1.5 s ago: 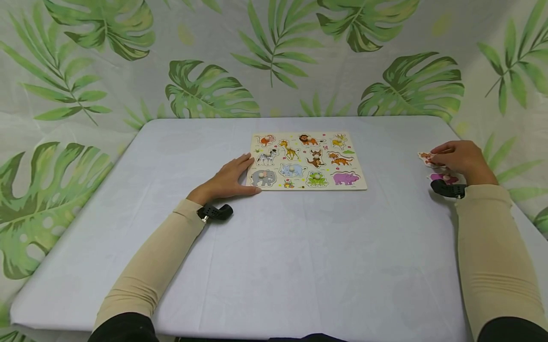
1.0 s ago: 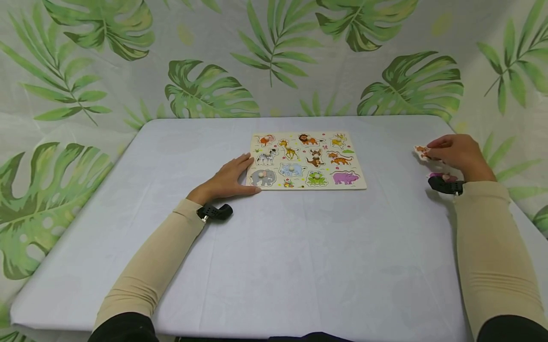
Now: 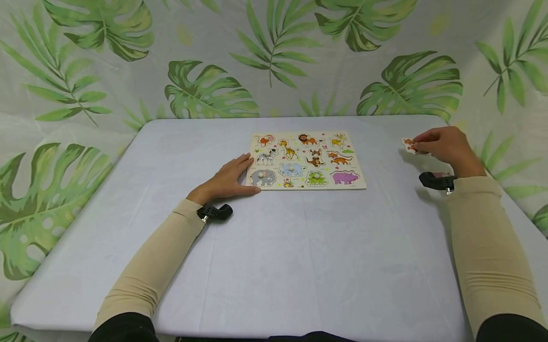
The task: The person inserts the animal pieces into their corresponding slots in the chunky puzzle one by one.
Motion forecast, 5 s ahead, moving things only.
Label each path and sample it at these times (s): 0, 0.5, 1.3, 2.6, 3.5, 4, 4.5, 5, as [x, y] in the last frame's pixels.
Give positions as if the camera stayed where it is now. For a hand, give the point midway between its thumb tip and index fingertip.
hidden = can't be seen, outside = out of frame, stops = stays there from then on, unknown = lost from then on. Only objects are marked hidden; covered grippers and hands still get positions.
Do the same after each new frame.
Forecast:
orange tiger puzzle piece: [412, 145] [400, 145] [383, 142] [360, 148] [346, 155] [342, 158] stops
right hand: [414, 143] [402, 142] [384, 140] [362, 147] [349, 154] [346, 157] stops

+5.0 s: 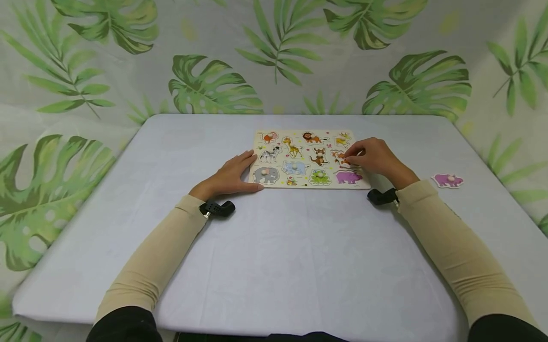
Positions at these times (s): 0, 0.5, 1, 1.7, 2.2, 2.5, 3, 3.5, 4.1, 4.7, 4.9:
right hand: [348, 159] [345, 155] [343, 154] [343, 155] [343, 156] [343, 157] [343, 157] [343, 157] [344, 155] [344, 146] [348, 146]

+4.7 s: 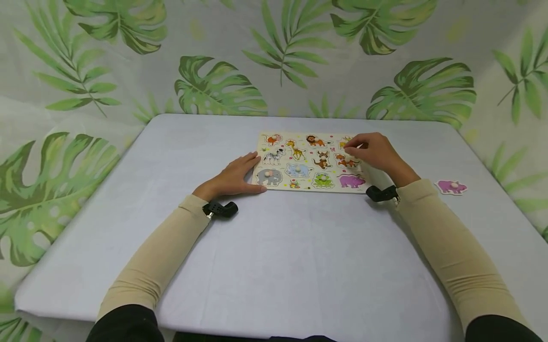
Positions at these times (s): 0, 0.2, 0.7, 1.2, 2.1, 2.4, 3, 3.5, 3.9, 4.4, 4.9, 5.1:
right hand: [348, 150] [352, 150] [367, 154] [376, 158] [393, 164] [397, 166] [405, 165] [411, 167] [422, 167] [431, 171] [437, 174] [440, 174]

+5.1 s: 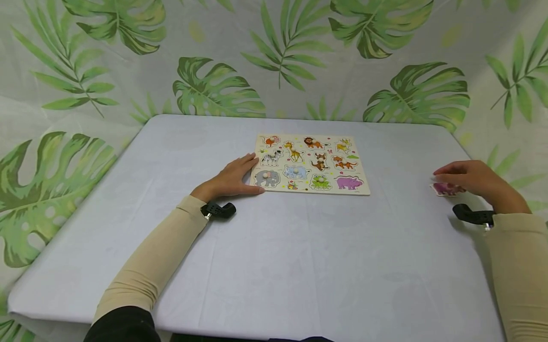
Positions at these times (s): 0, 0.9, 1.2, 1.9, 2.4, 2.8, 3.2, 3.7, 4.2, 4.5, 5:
purple hippo puzzle piece: [446, 189] [445, 188] [445, 188] [445, 189] [445, 189] [444, 188] [443, 185] [437, 180] [430, 177] [427, 175] [420, 174]

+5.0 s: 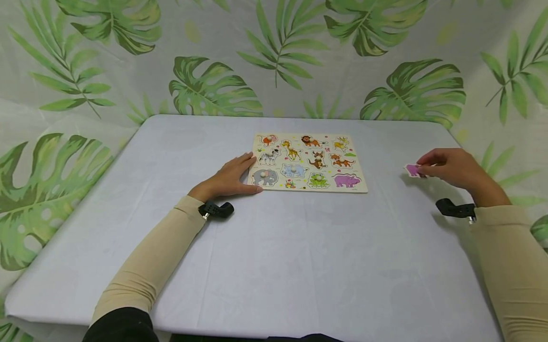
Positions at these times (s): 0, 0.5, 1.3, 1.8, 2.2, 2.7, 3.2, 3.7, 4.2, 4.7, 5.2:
purple hippo puzzle piece: [416, 171] [410, 170] [392, 172] [386, 172] [381, 173] [378, 173] [376, 174] [373, 175] [371, 175] [368, 177] [362, 179]
right hand: [418, 167] [411, 167] [394, 170] [387, 170] [383, 171] [380, 171] [378, 172] [376, 173] [374, 174] [372, 175] [366, 176]

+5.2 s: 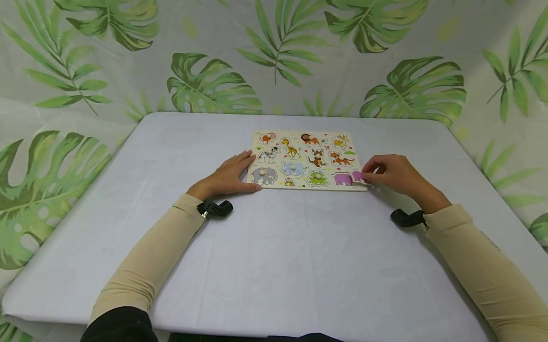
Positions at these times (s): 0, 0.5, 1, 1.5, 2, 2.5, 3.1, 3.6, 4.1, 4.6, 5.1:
purple hippo puzzle piece: [361, 178] [358, 178] [356, 178] [346, 173] [343, 173] stops
right hand: [365, 175] [362, 177] [359, 176] [349, 170] [346, 171] [347, 171] stops

